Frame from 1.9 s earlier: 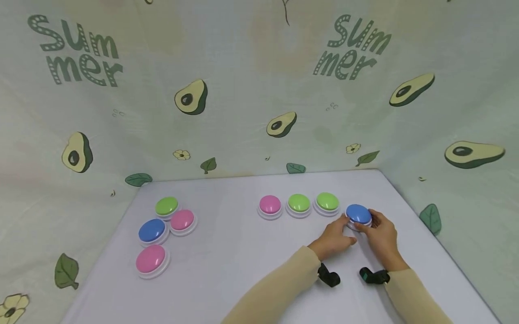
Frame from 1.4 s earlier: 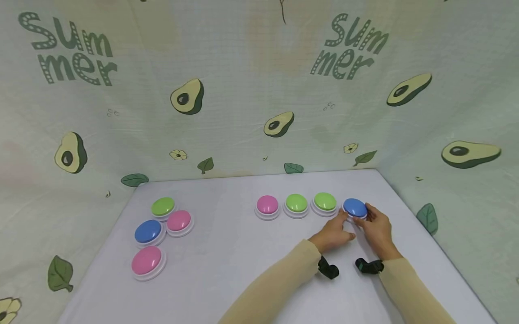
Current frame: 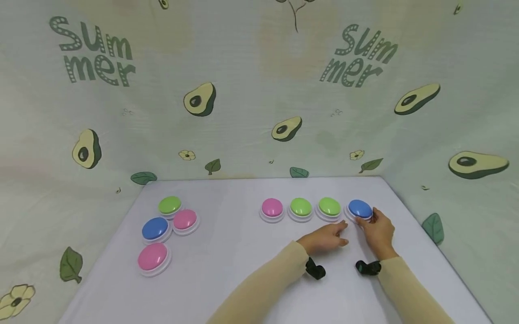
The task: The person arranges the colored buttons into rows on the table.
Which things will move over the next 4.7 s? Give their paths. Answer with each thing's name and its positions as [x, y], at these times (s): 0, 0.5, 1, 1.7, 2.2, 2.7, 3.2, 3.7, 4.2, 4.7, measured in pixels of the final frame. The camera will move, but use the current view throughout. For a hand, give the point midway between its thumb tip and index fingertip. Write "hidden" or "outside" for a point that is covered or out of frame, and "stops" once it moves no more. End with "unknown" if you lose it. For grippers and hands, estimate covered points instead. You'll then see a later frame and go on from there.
pink round button: [153, 258] [153, 258] [153, 258] [153, 258] [164, 254] [174, 255] [179, 256] [194, 250] [231, 242] [258, 240]
left hand: [353, 234] [307, 231] [229, 231] [146, 255] [157, 261] [166, 263] [170, 264] [186, 258] [224, 247] [252, 246]
right hand: [373, 216] [355, 205] [274, 212] [221, 237] [209, 246] [192, 251] [188, 256] [198, 253] [236, 244] [264, 244]

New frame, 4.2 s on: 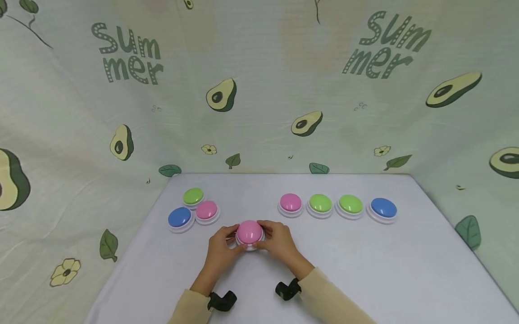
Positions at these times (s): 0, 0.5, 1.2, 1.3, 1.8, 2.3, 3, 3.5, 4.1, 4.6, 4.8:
pink round button: [250, 234] [276, 234] [291, 234] stops
pink round button: [207, 212] [207, 212] [207, 212] [207, 212] [207, 212] [207, 212] [207, 212] [207, 212] [206, 210] [215, 216] [217, 218]
left hand: [243, 239] [270, 239] [286, 239] [287, 239] [287, 238] [287, 238] [260, 233] [199, 216] [202, 213] [210, 219] [213, 221]
right hand: [254, 237] [281, 238] [298, 238] [299, 238] [299, 238] [299, 237] [295, 232] [260, 230] [230, 235] [228, 228] [225, 224]

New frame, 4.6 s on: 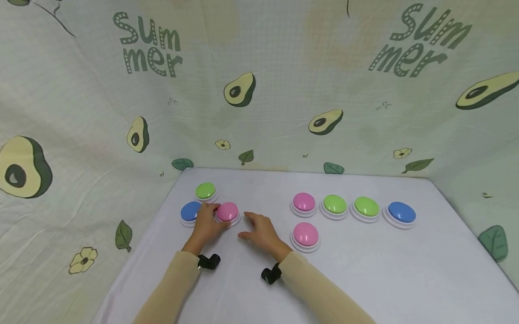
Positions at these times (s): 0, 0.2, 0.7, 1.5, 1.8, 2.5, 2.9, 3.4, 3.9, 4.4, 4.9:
pink round button: [228, 213] [230, 215] [231, 216] [250, 214] [266, 213] [310, 222] [334, 228] [346, 235] stops
left hand: [223, 216] [225, 218] [227, 220] [245, 216] [262, 217] [306, 225] [328, 234] [347, 248] [349, 252] unknown
right hand: [241, 226] [238, 222] [237, 219] [255, 215] [272, 215] [319, 224] [342, 232] [354, 240] stops

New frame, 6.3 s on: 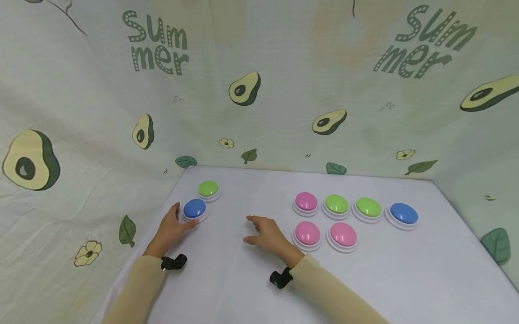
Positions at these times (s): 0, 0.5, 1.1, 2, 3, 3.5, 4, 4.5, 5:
blue round button: [195, 210] [195, 210] [198, 212] [212, 216] [238, 213] [267, 214] [305, 215] [347, 220] [383, 230]
left hand: [186, 214] [191, 212] [195, 216] [207, 220] [233, 217] [261, 217] [299, 219] [341, 226] [381, 244]
right hand: [246, 231] [226, 228] [216, 221] [216, 218] [243, 214] [272, 215] [311, 216] [354, 222] [389, 233]

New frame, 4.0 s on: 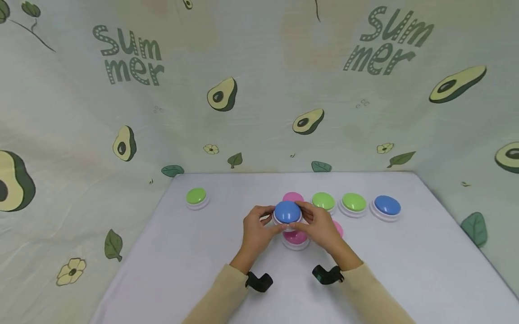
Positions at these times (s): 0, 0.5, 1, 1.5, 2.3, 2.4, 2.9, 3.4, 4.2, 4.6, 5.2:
blue round button: [287, 214] [328, 216] [363, 223] [366, 231] stops
left hand: [283, 218] [323, 222] [361, 237] [372, 247] unknown
right hand: [295, 215] [335, 218] [370, 226] [375, 233] [373, 234] [373, 234] [374, 235] [371, 229] [305, 224] [266, 231] [237, 237]

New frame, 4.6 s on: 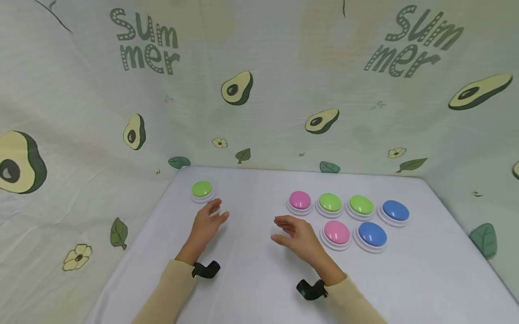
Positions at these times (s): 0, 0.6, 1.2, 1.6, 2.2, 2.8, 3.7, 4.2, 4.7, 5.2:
green round button: [202, 190] [202, 190] [204, 189] [209, 192] [226, 200] [237, 205] [247, 210] [253, 209] [272, 207] [302, 208]
left hand: [224, 208] [194, 194] [199, 191] [205, 193] [223, 202] [232, 208] [240, 214] [245, 213] [264, 211] [294, 213]
right hand: [275, 230] [245, 234] [236, 232] [232, 229] [232, 222] [245, 217] [253, 214] [259, 212] [279, 210] [311, 211]

